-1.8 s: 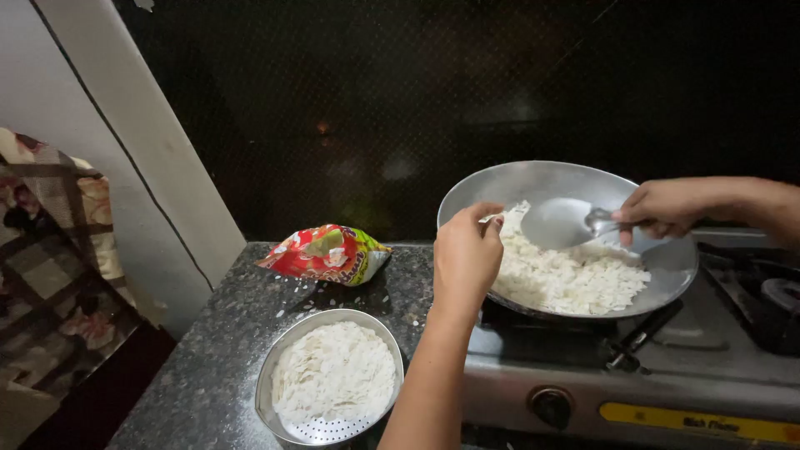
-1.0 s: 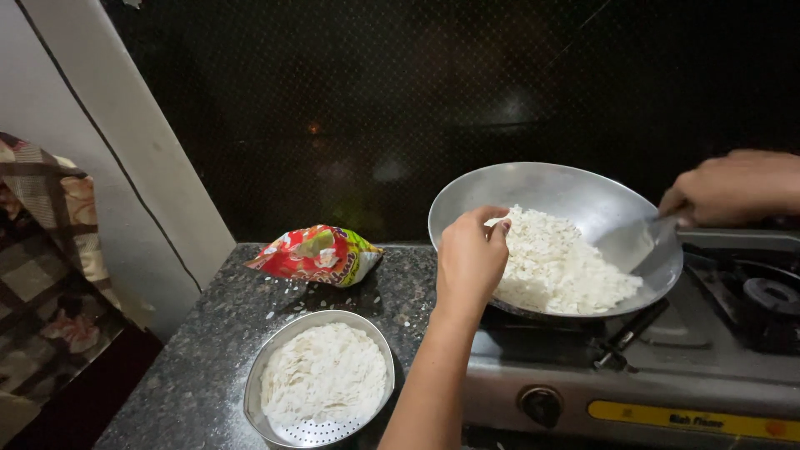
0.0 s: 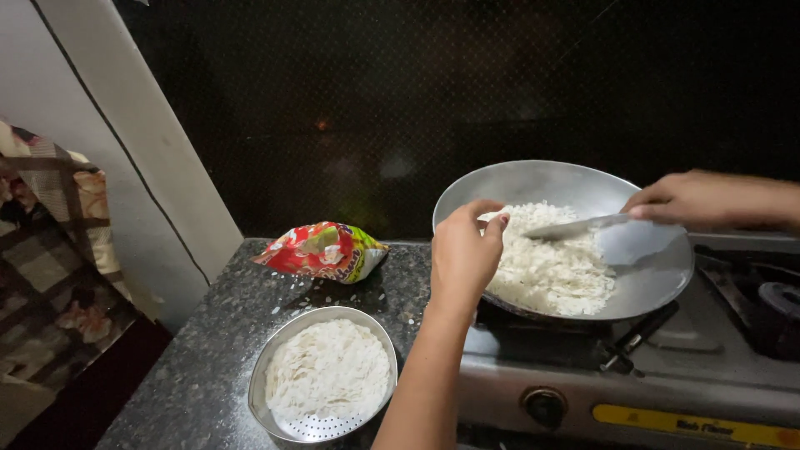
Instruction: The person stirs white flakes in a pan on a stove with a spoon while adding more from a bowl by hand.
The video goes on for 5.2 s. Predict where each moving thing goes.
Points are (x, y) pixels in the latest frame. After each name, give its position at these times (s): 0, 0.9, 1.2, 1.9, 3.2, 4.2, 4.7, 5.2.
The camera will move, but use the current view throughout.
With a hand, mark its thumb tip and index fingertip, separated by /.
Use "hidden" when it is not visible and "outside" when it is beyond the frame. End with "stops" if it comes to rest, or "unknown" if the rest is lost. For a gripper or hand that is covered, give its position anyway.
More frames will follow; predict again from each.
metal serving spoon: (582, 226) (518, 219) (585, 218) (610, 246) (601, 202) (603, 199) (598, 198) (596, 194)
left hand: (502, 214)/(498, 206) (476, 215)/(479, 205) (480, 215)/(482, 208) (493, 219)/(492, 210) (539, 270)/(536, 265) (523, 203)/(531, 205) (522, 220)/(527, 214) (511, 225)/(515, 222)
right hand: (635, 214)/(634, 210) (572, 205)/(535, 207) (656, 177)/(615, 193) (628, 254)/(617, 235) (634, 201)/(639, 215) (641, 198)/(649, 208) (634, 202)/(645, 197) (650, 201)/(628, 183)

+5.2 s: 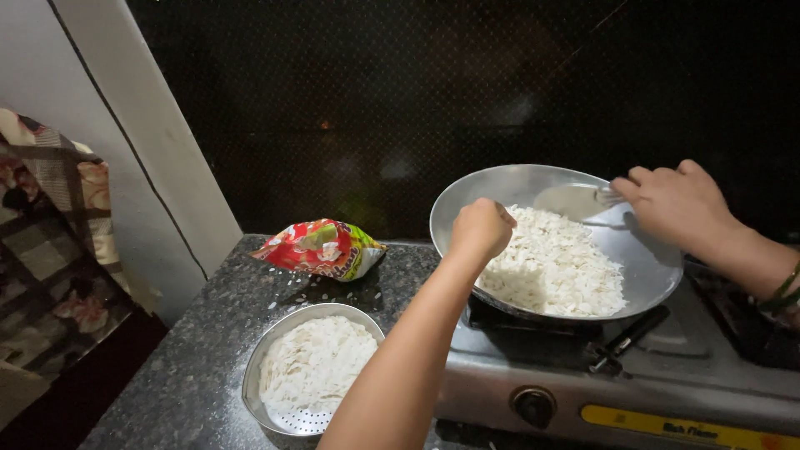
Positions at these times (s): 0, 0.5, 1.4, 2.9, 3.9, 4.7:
metal serving spoon: (590, 199) (551, 255) (620, 247) (606, 212) (572, 179) (593, 221)
left hand: (506, 227)/(511, 224) (482, 235)/(499, 220) (494, 239)/(507, 229) (470, 237)/(483, 223) (436, 219)/(448, 206) (451, 225)/(464, 212)
right hand: (642, 207)/(622, 189) (578, 251)/(580, 262) (657, 249)/(657, 237) (646, 213)/(650, 202) (617, 174)/(589, 175) (625, 214)/(603, 207)

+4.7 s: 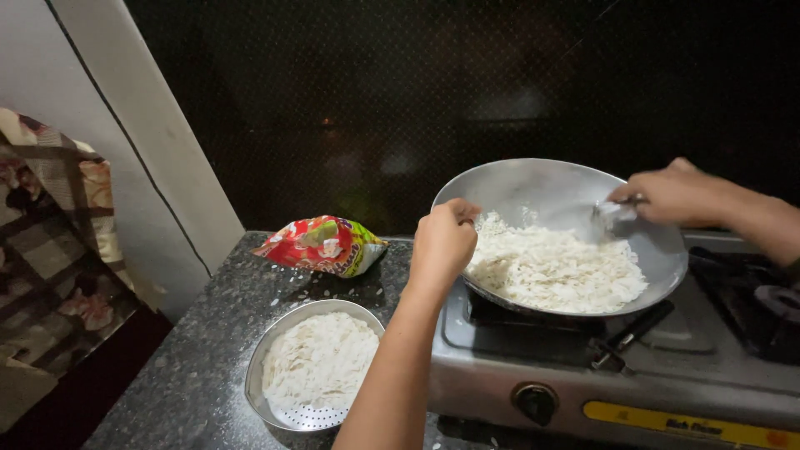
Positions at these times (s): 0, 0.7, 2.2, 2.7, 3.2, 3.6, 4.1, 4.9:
metal serving spoon: (605, 216) (569, 208) (557, 225) (581, 242) (606, 195) (506, 208) (576, 193) (548, 250)
left hand: (462, 222)/(474, 209) (461, 220)/(473, 207) (478, 224)/(480, 220) (477, 223)/(483, 216) (471, 225)/(478, 218) (449, 219)/(454, 212) (455, 224)/(465, 216) (465, 224)/(476, 214)
right hand: (639, 209)/(616, 202) (606, 209)/(609, 227) (600, 226)/(606, 241) (637, 227)/(647, 231) (663, 191)/(657, 191) (561, 196)/(537, 192) (661, 177)/(621, 177) (576, 244)/(589, 261)

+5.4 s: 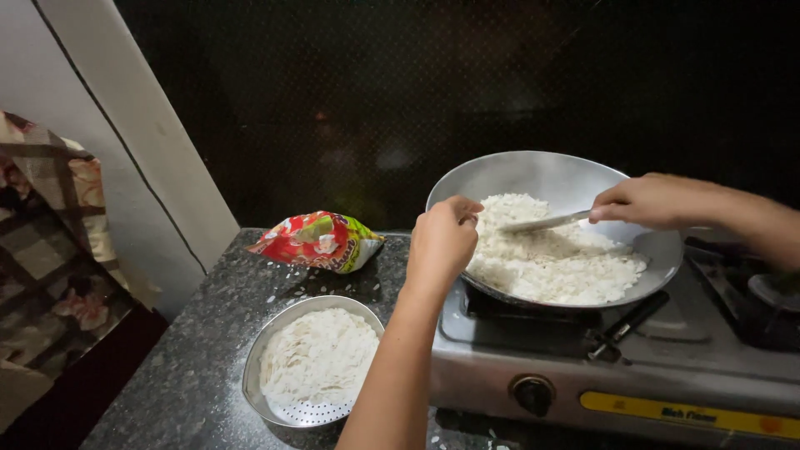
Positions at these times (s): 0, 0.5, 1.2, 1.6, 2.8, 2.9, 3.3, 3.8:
metal serving spoon: (555, 221) (632, 206) (556, 220) (558, 227) (558, 226) (572, 207) (590, 192) (552, 252)
left hand: (469, 217)/(477, 207) (485, 223)/(485, 213) (469, 219)/(476, 211) (471, 219)/(479, 212) (453, 219)/(462, 207) (457, 217)/(467, 206) (474, 216)/(484, 205) (473, 215)/(482, 205)
right hand: (594, 215)/(595, 216) (702, 187)/(664, 180) (600, 226)/(596, 237) (605, 219)/(607, 229) (605, 194)/(581, 201) (634, 173)/(604, 175) (622, 195)/(602, 181) (580, 248)/(581, 258)

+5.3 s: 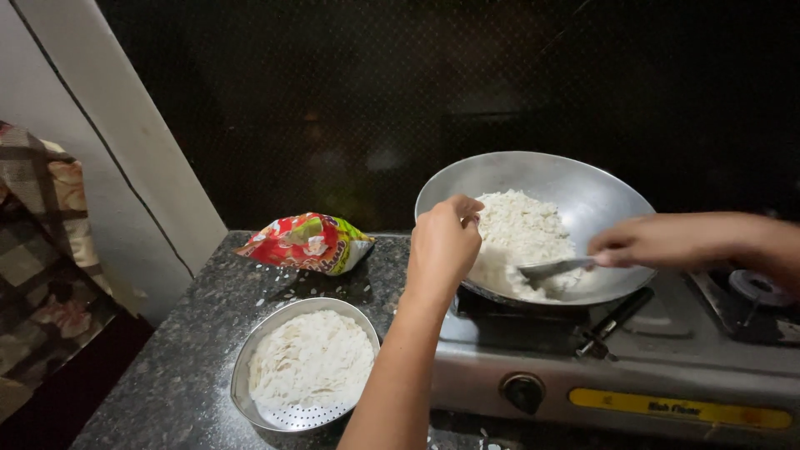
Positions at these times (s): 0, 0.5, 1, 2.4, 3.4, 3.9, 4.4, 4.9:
metal serving spoon: (558, 267) (571, 195) (631, 221) (557, 180) (559, 193) (603, 197) (548, 263) (563, 196)
left hand: (466, 219)/(477, 208) (462, 219)/(472, 206) (466, 219)/(468, 211) (465, 225)/(456, 210) (469, 226)/(459, 211) (482, 235)/(471, 217) (472, 228)/(463, 212) (461, 227)/(452, 213)
right hand: (601, 258)/(597, 260) (602, 198)/(602, 197) (674, 209)/(670, 201) (593, 189)/(579, 166) (585, 194)/(593, 214) (655, 195)/(631, 178) (582, 257)/(592, 268) (593, 199)/(593, 215)

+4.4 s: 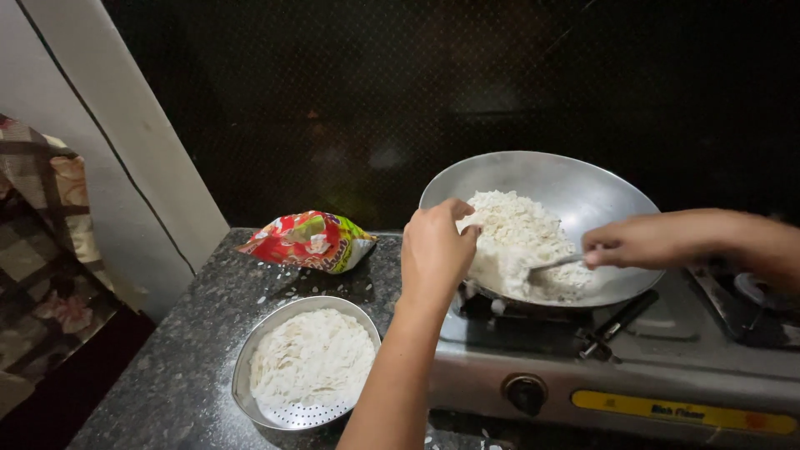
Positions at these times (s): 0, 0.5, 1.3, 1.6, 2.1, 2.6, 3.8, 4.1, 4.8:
metal serving spoon: (554, 264) (569, 196) (582, 179) (509, 189) (574, 208) (595, 225) (565, 210) (593, 209) (586, 217)
left hand: (478, 226)/(469, 211) (467, 225)/(458, 211) (458, 225)/(461, 212) (441, 219)/(451, 208) (449, 220)/(457, 212) (462, 222)/(465, 212) (492, 234)/(490, 218) (507, 249)/(511, 249) (513, 216)/(523, 210)
right hand: (588, 258)/(599, 269) (600, 199)/(599, 216) (626, 187)/(611, 175) (553, 187)/(531, 179) (640, 172)/(612, 179) (623, 218)/(603, 212) (610, 216)/(614, 213) (629, 232)/(622, 207) (614, 202)/(626, 175)

